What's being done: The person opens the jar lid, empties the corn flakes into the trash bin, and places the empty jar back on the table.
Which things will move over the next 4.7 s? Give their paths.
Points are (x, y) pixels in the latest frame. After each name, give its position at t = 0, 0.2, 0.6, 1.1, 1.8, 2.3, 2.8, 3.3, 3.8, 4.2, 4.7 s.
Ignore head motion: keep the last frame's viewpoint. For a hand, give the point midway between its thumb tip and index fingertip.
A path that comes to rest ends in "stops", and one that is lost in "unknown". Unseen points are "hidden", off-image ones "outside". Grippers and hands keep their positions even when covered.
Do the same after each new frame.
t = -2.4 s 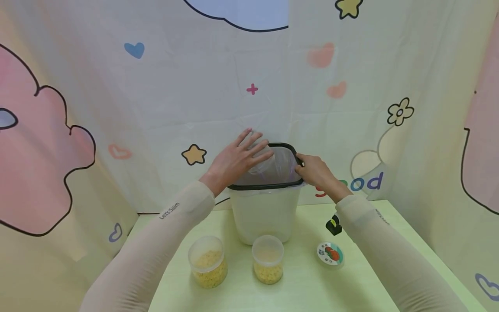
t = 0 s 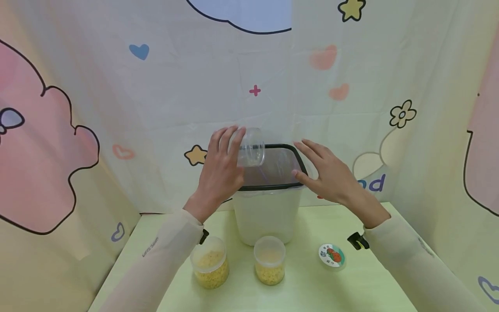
empty clear plastic jar: (250, 147) (251, 150) (249, 158) (249, 172) (256, 198) (273, 216) (281, 227) (294, 233) (307, 242) (316, 249) (320, 255)
left hand: (242, 148) (243, 151) (243, 159) (245, 174) (254, 196) (271, 210) (282, 220) (294, 227) (307, 236) (313, 243) (316, 249)
right hand: (293, 158) (295, 162) (298, 169) (306, 187) (316, 211) (323, 221) (329, 230) (335, 236) (341, 242) (346, 247) (349, 250)

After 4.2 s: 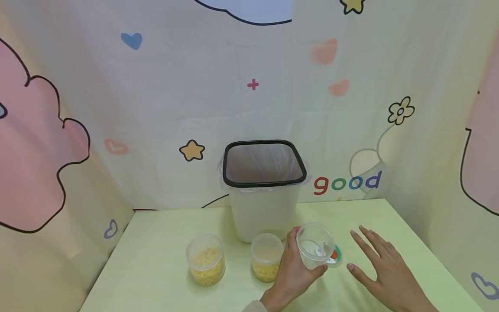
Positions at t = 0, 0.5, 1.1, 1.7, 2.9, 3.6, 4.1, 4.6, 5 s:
empty clear plastic jar: (314, 246) (319, 251) (322, 255) stops
left hand: (311, 240) (313, 245) (315, 250) (315, 251) (318, 235) (322, 230) (317, 231) (308, 233) (297, 234)
right hand: (344, 244) (346, 247) (346, 247) (349, 247) (350, 244) (346, 240) (339, 237) (329, 232) (315, 229)

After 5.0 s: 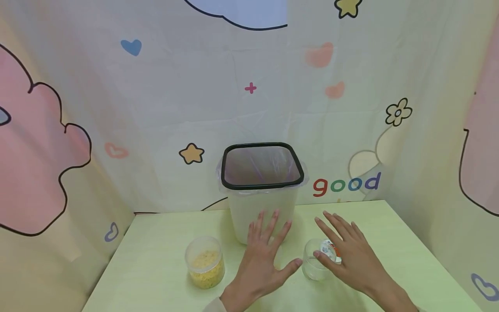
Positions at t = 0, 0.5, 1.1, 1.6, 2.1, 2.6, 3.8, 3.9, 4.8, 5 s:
left hand: (295, 236) (282, 237) (270, 238) (263, 241) (263, 246) (264, 248) (269, 245) stops
right hand: (313, 231) (300, 231) (288, 234) (283, 235) (281, 236) (278, 236) (267, 234) (265, 234) (257, 238) (257, 239)

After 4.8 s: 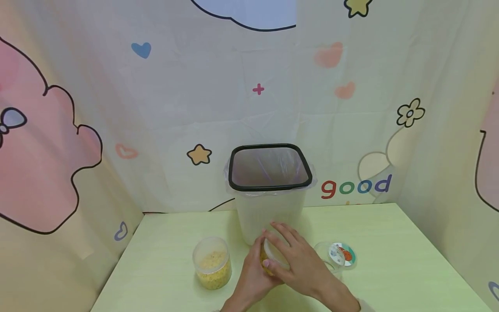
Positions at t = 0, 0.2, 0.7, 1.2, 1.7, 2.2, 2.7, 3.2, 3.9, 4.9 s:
right hand: (264, 241) (265, 242) (263, 244) (263, 245) (265, 251) (265, 242) (265, 235) (265, 245) (268, 253) (267, 248)

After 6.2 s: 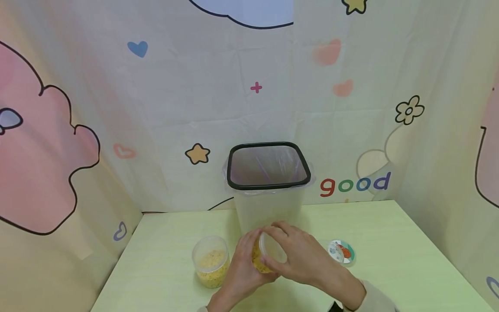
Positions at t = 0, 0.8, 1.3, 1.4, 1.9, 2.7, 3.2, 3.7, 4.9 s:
right hand: (263, 239) (263, 238) (265, 237) (266, 240) (267, 250) (265, 235) (269, 249) (268, 227) (268, 249)

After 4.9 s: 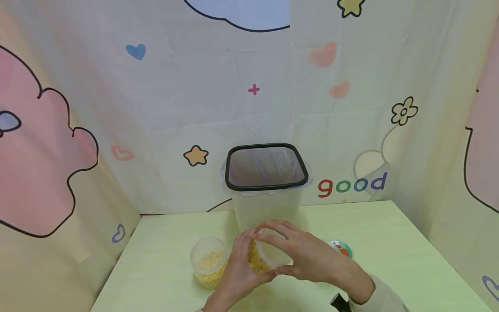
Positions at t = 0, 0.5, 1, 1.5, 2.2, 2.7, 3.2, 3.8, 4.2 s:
small clear jar of corn flakes: (259, 254) (255, 247) (247, 242) (241, 240) (236, 238) (234, 235) (233, 234) (231, 233) (229, 230)
translucent round jar lid: (273, 249) (283, 246) (291, 249) (286, 264) (281, 276) (282, 282) (282, 284) (283, 284) (280, 281)
left hand: (268, 244) (260, 238) (250, 234) (244, 233) (240, 231) (238, 228) (237, 227) (234, 226) (233, 223)
right hand: (266, 249) (273, 245) (279, 247) (274, 260) (270, 269) (272, 275) (273, 278) (272, 276) (269, 270)

